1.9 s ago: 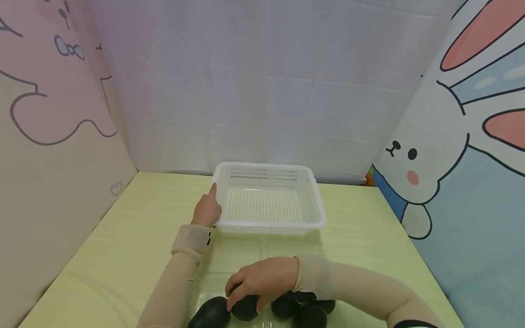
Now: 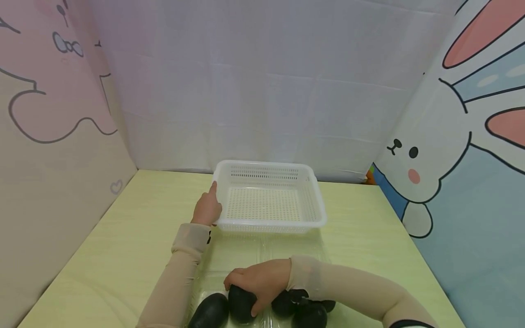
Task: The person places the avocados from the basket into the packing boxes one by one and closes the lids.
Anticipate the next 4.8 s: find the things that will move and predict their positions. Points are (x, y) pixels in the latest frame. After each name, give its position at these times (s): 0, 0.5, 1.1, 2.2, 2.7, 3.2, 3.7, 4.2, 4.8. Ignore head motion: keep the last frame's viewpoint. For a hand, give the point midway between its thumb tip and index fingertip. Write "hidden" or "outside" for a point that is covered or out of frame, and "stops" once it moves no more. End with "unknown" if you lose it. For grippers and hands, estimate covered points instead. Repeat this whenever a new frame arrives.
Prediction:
dark green avocado: (242, 304) (244, 306) (245, 307) (248, 301) (250, 314) stops
left hand: (214, 192) (214, 192) (214, 191) (213, 190) (210, 189) (199, 205) (206, 238) (199, 244) (196, 249)
right hand: (237, 302) (234, 303) (236, 304) (243, 302) (251, 289) (259, 279) (258, 290) (261, 286) (266, 268)

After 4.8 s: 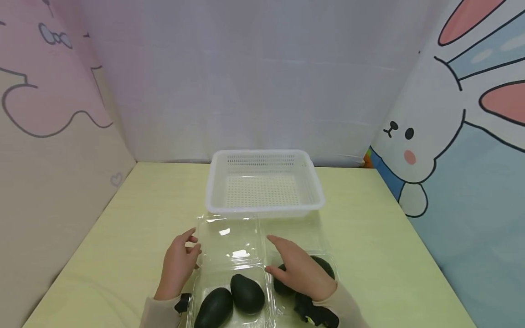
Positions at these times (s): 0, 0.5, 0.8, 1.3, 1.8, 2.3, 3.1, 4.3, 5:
clear plastic clamshell box: (233, 278) (233, 283) (233, 283) (232, 283) (230, 276) (229, 278) (232, 271) (231, 267) (221, 261)
left hand: (196, 237) (197, 245) (198, 245) (198, 247) (198, 240) (189, 245) (195, 252) (198, 295) (188, 288)
right hand: (265, 252) (261, 249) (260, 247) (260, 245) (261, 236) (261, 247) (260, 260) (261, 276) (254, 275)

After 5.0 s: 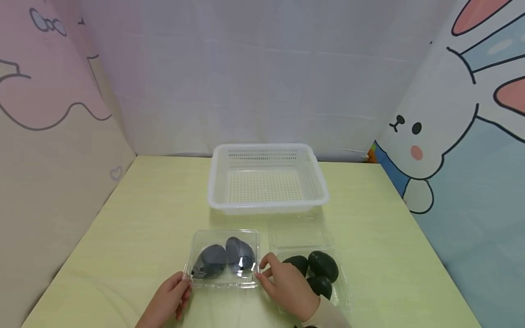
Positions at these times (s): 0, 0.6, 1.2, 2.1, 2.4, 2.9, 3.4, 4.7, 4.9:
clear plastic clamshell box: (308, 266) (308, 266) (308, 266) (308, 266) (308, 266) (308, 266) (308, 266) (314, 278) (313, 273)
left hand: (190, 285) (188, 284) (188, 280) (172, 252) (228, 228) (280, 230) stops
right hand: (256, 273) (255, 277) (255, 273) (289, 243) (329, 224) (336, 231) (330, 235) (344, 264) (341, 256)

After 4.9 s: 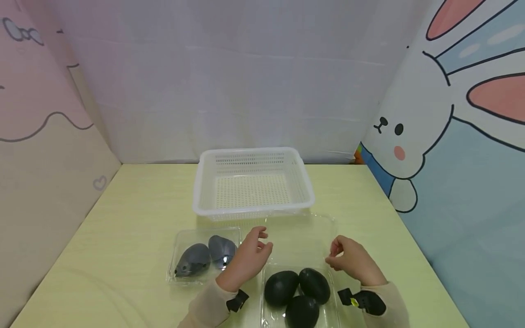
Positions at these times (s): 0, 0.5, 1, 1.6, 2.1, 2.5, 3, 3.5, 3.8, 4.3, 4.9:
clear plastic clamshell box: (299, 276) (292, 264) (293, 267) (293, 271) (293, 273) (293, 273) (290, 275) stops
left hand: (269, 236) (257, 231) (261, 248) (260, 272) (259, 282) (260, 291) (258, 299) stops
right hand: (328, 258) (322, 238) (327, 229) (323, 256) (324, 270) (324, 273) (322, 274) (324, 279) (325, 284) (323, 284) (322, 288)

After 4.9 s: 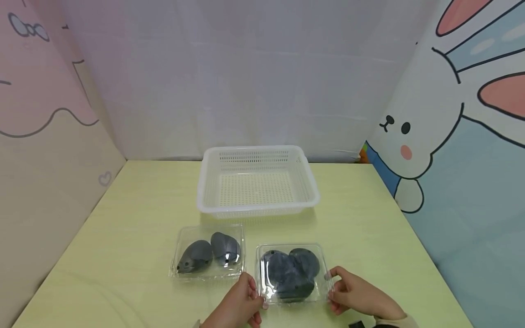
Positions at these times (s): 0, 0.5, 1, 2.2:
clear plastic clamshell box: (292, 274) (292, 275) (291, 270) (290, 254)
left hand: (260, 297) (259, 296) (259, 290) (261, 274)
right hand: (325, 288) (326, 289) (323, 284) (321, 264)

